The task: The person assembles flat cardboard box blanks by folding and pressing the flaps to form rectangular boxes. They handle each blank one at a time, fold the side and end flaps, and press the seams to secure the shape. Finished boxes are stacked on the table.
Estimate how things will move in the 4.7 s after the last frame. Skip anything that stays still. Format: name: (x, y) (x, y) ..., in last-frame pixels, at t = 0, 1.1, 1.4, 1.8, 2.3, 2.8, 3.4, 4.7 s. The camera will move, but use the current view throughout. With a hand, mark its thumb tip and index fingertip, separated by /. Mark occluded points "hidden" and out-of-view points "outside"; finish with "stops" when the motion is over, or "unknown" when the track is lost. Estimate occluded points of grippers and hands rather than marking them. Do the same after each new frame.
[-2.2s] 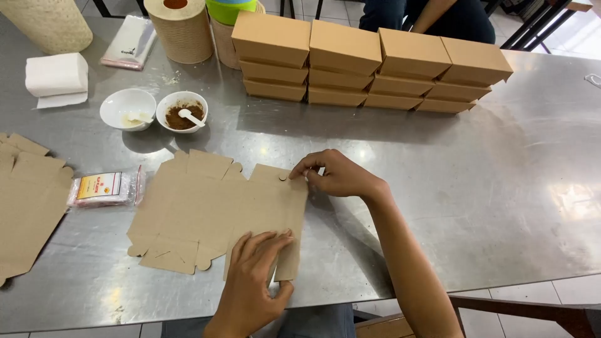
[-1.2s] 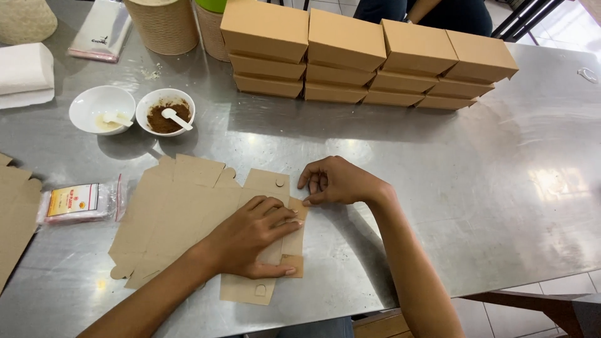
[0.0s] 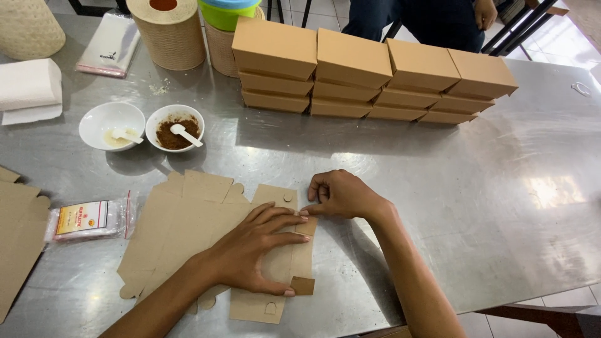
flat brown cardboard box blank: (216, 244) (203, 232) stops
left hand: (293, 299)/(311, 243) (286, 243)/(278, 191) (288, 240)/(279, 190) (285, 227)/(279, 189) (286, 224)/(279, 188) (281, 236)/(280, 190) stops
right hand: (305, 214)/(314, 204) (297, 244)/(291, 172) (295, 247)/(292, 166) (290, 252)/(288, 169) (282, 257)/(281, 172) (280, 254)/(281, 170) (299, 247)/(298, 168) (282, 253)/(283, 166)

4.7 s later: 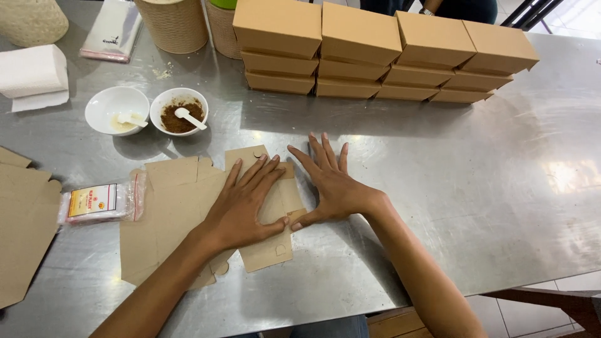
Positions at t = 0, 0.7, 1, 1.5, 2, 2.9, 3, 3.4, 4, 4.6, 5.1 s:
flat brown cardboard box blank: (210, 217) (211, 218) (211, 218) (209, 222) (231, 236) (248, 228) (255, 223) (278, 198) (261, 200) (258, 198) (255, 199)
left hand: (287, 222)/(285, 172) (287, 222)/(285, 170) (280, 200)/(278, 168) (274, 195)/(274, 165) (298, 262)/(282, 210) (307, 273)/(304, 216) (310, 265)/(309, 209) (318, 223)/(314, 168) (307, 213)/(306, 196) (318, 214)/(307, 213) (314, 232)/(304, 223)
right hand: (289, 235)/(288, 149) (300, 229)/(300, 149) (302, 215)/(302, 196) (292, 251)/(282, 252) (299, 171)/(294, 159) (318, 183)/(315, 176) (327, 184)/(322, 178) (339, 195)/(345, 190) (322, 211)/(320, 210) (320, 195)/(315, 193) (317, 213)/(302, 150)

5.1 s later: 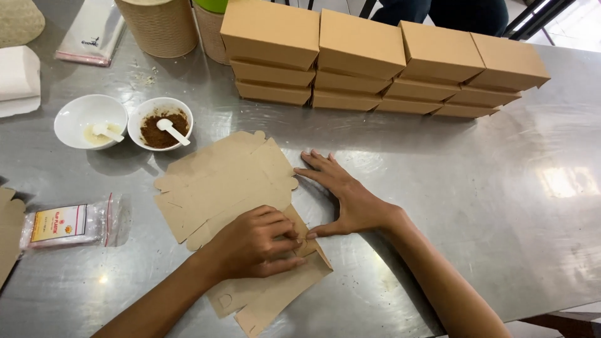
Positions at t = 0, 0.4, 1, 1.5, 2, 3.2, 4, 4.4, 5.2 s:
left hand: (305, 262)/(294, 250) (301, 248)/(289, 235) (302, 247)/(289, 237) (306, 248)/(282, 240) (307, 249)/(282, 240) (305, 244)/(280, 240) (304, 244)/(282, 240) (303, 244)/(285, 239) (303, 244)/(281, 242)
right hand: (308, 239)/(294, 170) (306, 244)/(295, 170) (289, 211)/(298, 159) (310, 246)/(296, 160) (304, 236)/(298, 158) (302, 238)/(300, 153) (300, 233)/(302, 151) (292, 213)/(303, 151) (314, 253)/(295, 161)

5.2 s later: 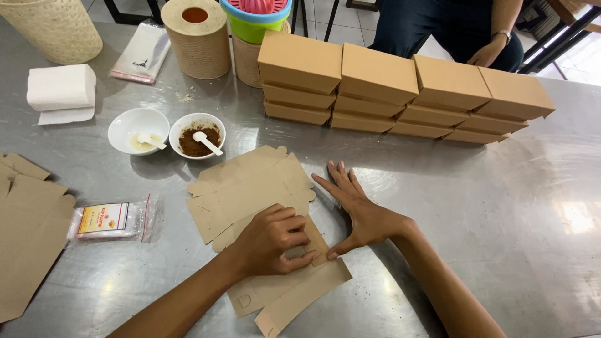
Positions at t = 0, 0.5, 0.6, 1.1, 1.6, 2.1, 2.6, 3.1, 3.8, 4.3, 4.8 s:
left hand: (318, 252)/(296, 248) (318, 252)/(300, 249) (318, 253)/(298, 249) (317, 251)/(300, 246) (316, 250)/(300, 247) (314, 250)/(303, 245) (314, 251)/(303, 246) (317, 257)/(304, 245) (316, 262)/(305, 245) (318, 261)/(304, 245) (323, 264)/(296, 248)
right hand: (327, 262)/(313, 174) (313, 234)/(315, 173) (309, 226)/(316, 171) (314, 238)/(314, 172) (325, 261)/(312, 176) (310, 248)/(312, 176) (307, 225)/(313, 174) (318, 255)/(311, 181) (314, 241)/(313, 178) (305, 220)/(315, 174) (322, 253)/(313, 174)

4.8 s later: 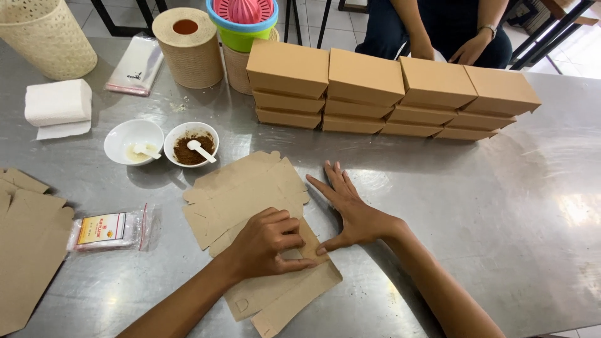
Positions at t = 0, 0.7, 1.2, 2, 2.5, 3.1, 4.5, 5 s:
left hand: (319, 265)/(292, 250) (318, 263)/(294, 250) (311, 254)/(301, 246) (307, 247)/(300, 247) (308, 249)/(302, 248) (308, 249)/(301, 248) (215, 267)/(213, 254) (253, 321)/(221, 269)
right hand: (318, 254)/(307, 177) (307, 235)/(309, 173) (299, 223)/(312, 172) (322, 268)/(307, 178) (306, 234)/(310, 174) (309, 246)/(309, 176) (298, 231)/(293, 221) (291, 241)/(282, 233)

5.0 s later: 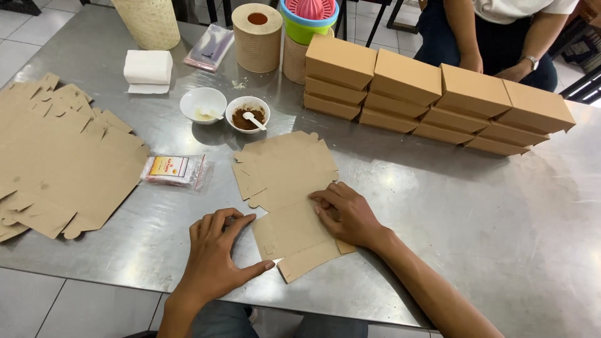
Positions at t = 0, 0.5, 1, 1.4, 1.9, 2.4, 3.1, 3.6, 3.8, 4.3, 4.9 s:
flat brown cardboard box blank: (291, 202) (295, 197) (298, 193) stops
left hand: (275, 265)/(254, 217) (273, 250)/(263, 206) (278, 218)/(290, 197) (280, 214)/(285, 188) (289, 250)/(292, 185) (280, 231)/(293, 185) (279, 226)/(292, 182) (288, 253)/(293, 180) (287, 251)/(293, 180) (281, 220)/(293, 182) (281, 234)/(293, 186)
right hand: (317, 207)/(310, 198) (318, 211)/(301, 200) (313, 225)/(292, 217) (311, 227)/(291, 216) (306, 225)/(290, 212) (306, 226)/(290, 211) (306, 226)/(290, 213) (306, 227)/(291, 214) (306, 226)/(291, 213) (306, 228)/(290, 214) (310, 228)/(291, 215)

